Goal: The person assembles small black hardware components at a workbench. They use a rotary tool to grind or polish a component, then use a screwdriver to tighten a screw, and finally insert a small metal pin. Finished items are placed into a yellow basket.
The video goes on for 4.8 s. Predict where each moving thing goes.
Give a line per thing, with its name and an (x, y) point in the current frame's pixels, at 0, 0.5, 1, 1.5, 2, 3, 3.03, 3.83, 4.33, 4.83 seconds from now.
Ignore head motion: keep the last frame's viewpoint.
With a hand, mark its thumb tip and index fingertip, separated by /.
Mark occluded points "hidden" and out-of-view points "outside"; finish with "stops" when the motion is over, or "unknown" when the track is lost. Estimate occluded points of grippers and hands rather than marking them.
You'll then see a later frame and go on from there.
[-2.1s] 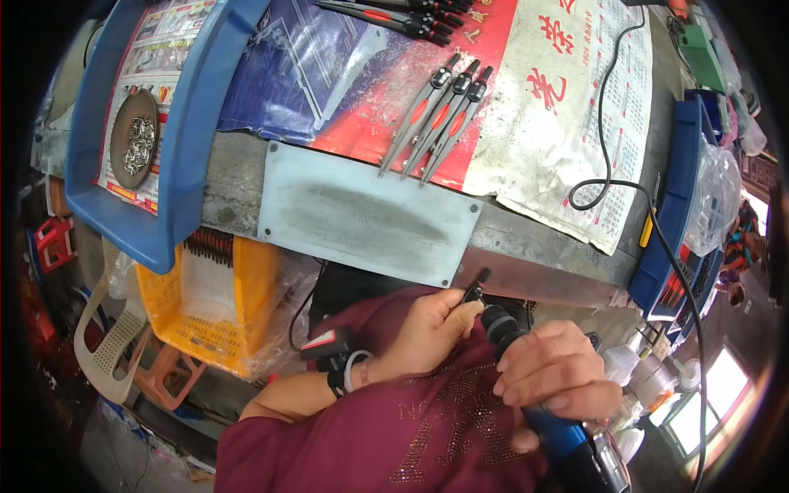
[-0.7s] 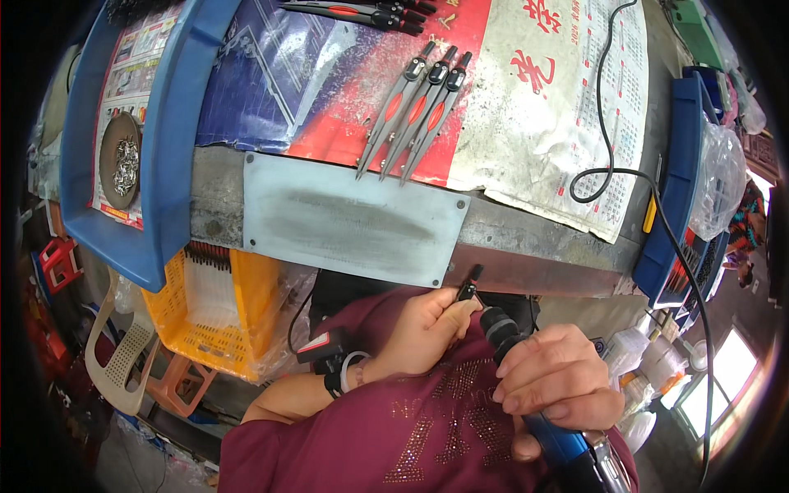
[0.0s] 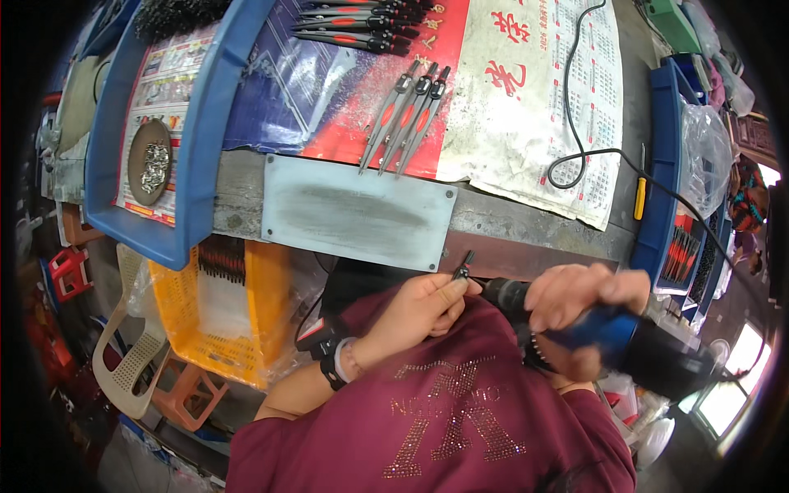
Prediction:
blue and black electric screwdriver: (604, 330) (523, 239) (567, 275) (552, 269) (595, 284) (594, 262) (594, 262) (590, 267) (582, 256) (588, 283)
grey, black and red drawing compass: (459, 276) (466, 288) (479, 304) (476, 296) (350, 102) (370, 108) stops
grey, black and red drawing compass: hidden hidden hidden hidden hidden hidden hidden outside outside (485, 178)
left hand: (462, 282)/(477, 296) (457, 282)/(465, 302) (475, 312)/(482, 290) (470, 307)/(472, 288) (346, 107)/(351, 89) (374, 89)/(369, 88) (373, 89)/(368, 88) outside outside (492, 196)/(500, 154)
right hand: (576, 371)/(614, 284) (516, 251)/(485, 237) (556, 303)/(524, 259) (542, 284)/(513, 246) (582, 302)/(566, 249) (576, 285)/(562, 238) (576, 285)/(562, 238) (571, 283)/(566, 244) (561, 275)/(554, 238) (560, 308)/(556, 256)

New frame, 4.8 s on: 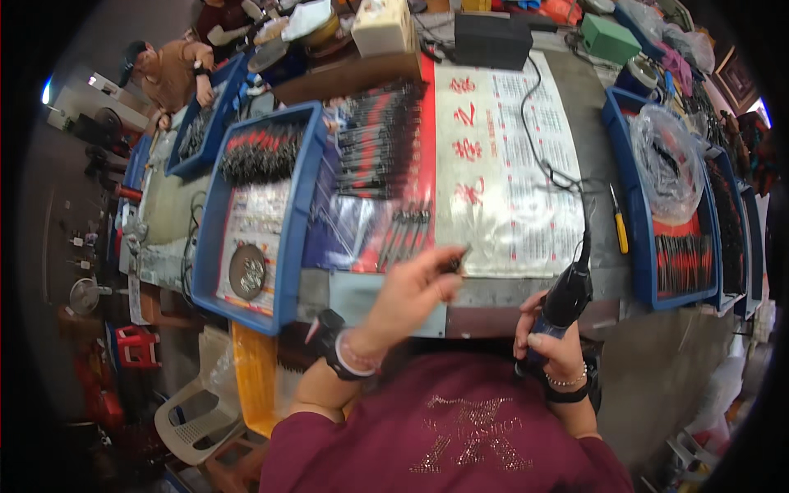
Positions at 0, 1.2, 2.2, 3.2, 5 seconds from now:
blue and black electric screwdriver: (555, 318) (506, 316) (511, 353) (549, 339) (484, 391)
grey, black and red drawing compass: (449, 265) (467, 352) (468, 346) stops
left hand: (453, 275)/(458, 247) (461, 334)/(477, 348) (458, 338)/(481, 352) (476, 350)/(488, 346) (476, 349)/(490, 346)
right hand: (529, 340)/(527, 306) (481, 342)/(486, 309) (484, 377)/(488, 342) (509, 361)/(520, 318) (460, 412)/(484, 376)

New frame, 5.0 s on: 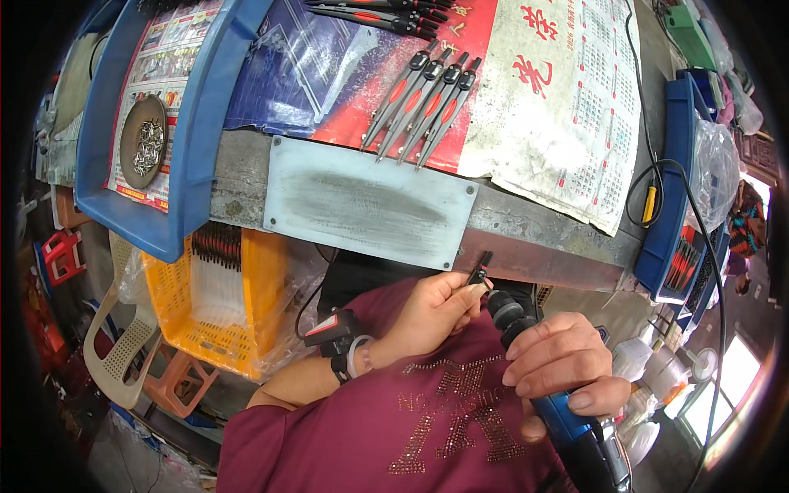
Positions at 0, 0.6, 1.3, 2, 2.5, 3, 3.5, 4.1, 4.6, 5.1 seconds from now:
blue and black electric screwdriver: (561, 413) (549, 405) (583, 392) (572, 400) (583, 382) (693, 284) (607, 93) (606, 118) stops
yellow-handled screwdriver: (650, 198) (650, 198) (650, 198) (650, 198) (650, 198) (650, 198) (650, 198) (642, 210) (635, 219) (574, 281)
grey, black and red drawing compass: (473, 281) (476, 284) (472, 281) (471, 282) (473, 282) (468, 274) (450, 300) (438, 293) (456, 271) (456, 296)
left hand: (478, 289)/(493, 286) (481, 289)/(489, 298) (480, 287)/(482, 304) (478, 286)/(484, 301) (479, 286)/(482, 303) (474, 282)/(487, 284) (461, 276)/(483, 272) (454, 272)/(475, 259) (462, 274)/(482, 262) (466, 269)/(486, 281)
right hand: (507, 426)/(575, 400) (491, 416)/(545, 387) (524, 419)/(594, 372) (514, 418)/(576, 379) (530, 409)/(583, 361) (718, 277)/(715, 230) (578, 100)/(611, 97) (655, 205)/(655, 205) (638, 229)/(640, 228) (558, 284)/(551, 282)

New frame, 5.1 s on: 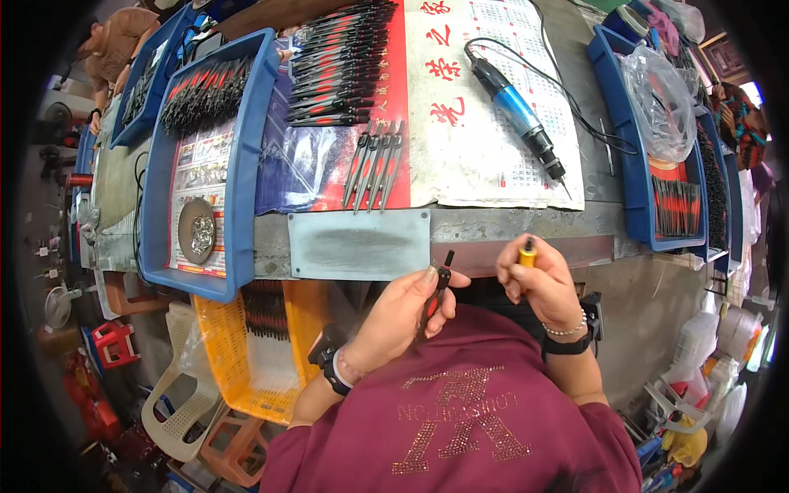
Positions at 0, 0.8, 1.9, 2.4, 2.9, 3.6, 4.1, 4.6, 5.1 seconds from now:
yellow-handled screwdriver: (528, 254) (480, 251) (475, 291) (477, 290) (468, 300) (459, 290) (469, 294) (445, 288) (460, 292)
grey, black and red drawing compass: (435, 296) (440, 280) (413, 264) (417, 268) (413, 274) (408, 274) (410, 277) (406, 278) (404, 276)
left hand: (433, 272)/(460, 280) (434, 266)/(459, 278) (426, 269)/(433, 253) (424, 272)/(424, 250) (414, 279)/(413, 259) (417, 279)/(427, 269) (417, 283)/(420, 268) (411, 284)/(410, 266) (410, 278)/(408, 262)
right hand: (515, 261)/(512, 264) (461, 261)/(457, 242) (478, 303)/(473, 276) (471, 297)/(471, 267) (459, 305)/(457, 279) (471, 309)/(466, 287) (470, 305)/(467, 280) (459, 310)/(449, 284) (453, 300)/(441, 287)

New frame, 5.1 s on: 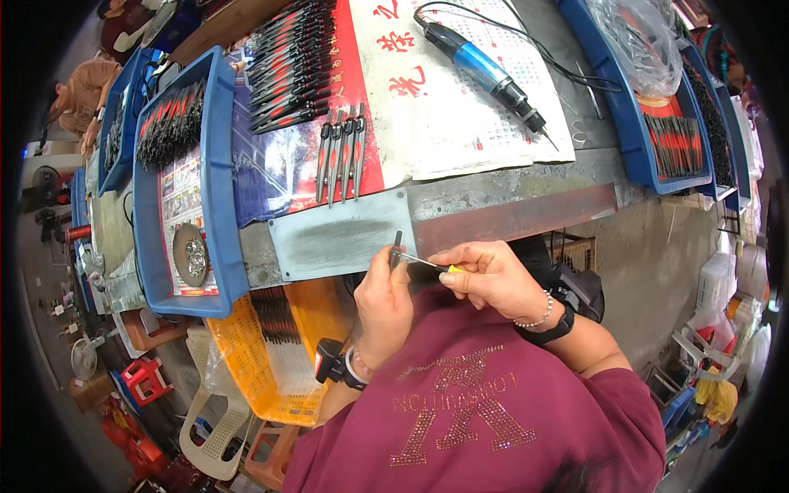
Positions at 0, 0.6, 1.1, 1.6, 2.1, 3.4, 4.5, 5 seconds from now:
yellow-handled screwdriver: (454, 269) (489, 186) stops
grey, black and red drawing compass: (393, 261) (423, 255) (436, 266) (433, 266) (434, 274) (433, 280) (424, 283) (432, 305)
left hand: (400, 263)/(396, 246) (421, 269)/(425, 261) (428, 277)/(434, 262) (426, 276)/(429, 262) (426, 285)/(432, 273) (420, 293)/(425, 282) (424, 292)/(422, 271) (436, 307)/(448, 297)
right hand: (446, 278)/(433, 267) (427, 296)/(424, 288) (425, 302)/(437, 314) (419, 301)/(431, 313) (421, 312)/(431, 320) (418, 316)/(427, 328) (458, 268)/(448, 262) (446, 278)/(441, 279)

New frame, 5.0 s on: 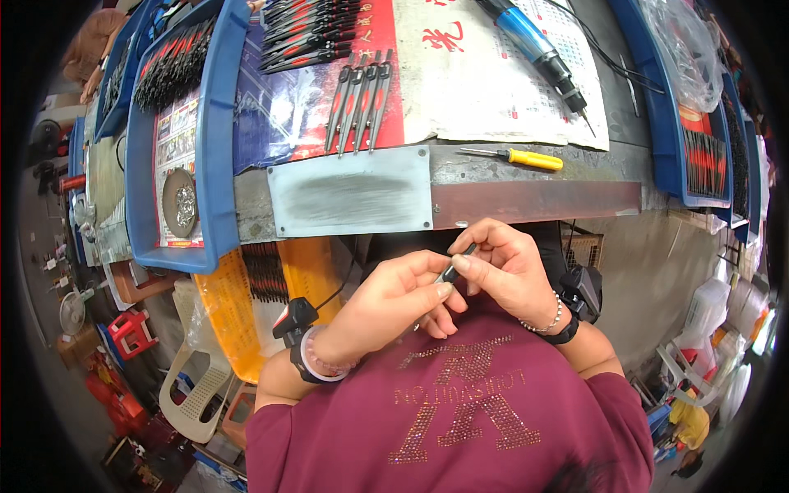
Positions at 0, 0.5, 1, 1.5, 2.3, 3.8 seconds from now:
grey, black and red drawing compass: (443, 281) (439, 294) (441, 282) (430, 291) (368, 281) (340, 313)
left hand: (448, 284)/(461, 274) (448, 257)/(471, 286) (442, 251)/(464, 279) (432, 249)/(461, 278) (376, 296)/(378, 252) (341, 320)/(337, 318)
right hand: (463, 253)/(455, 253) (475, 243)/(462, 251) (468, 234)/(458, 246) (458, 234)/(451, 246) (423, 221)/(417, 231) (415, 184)/(416, 177)

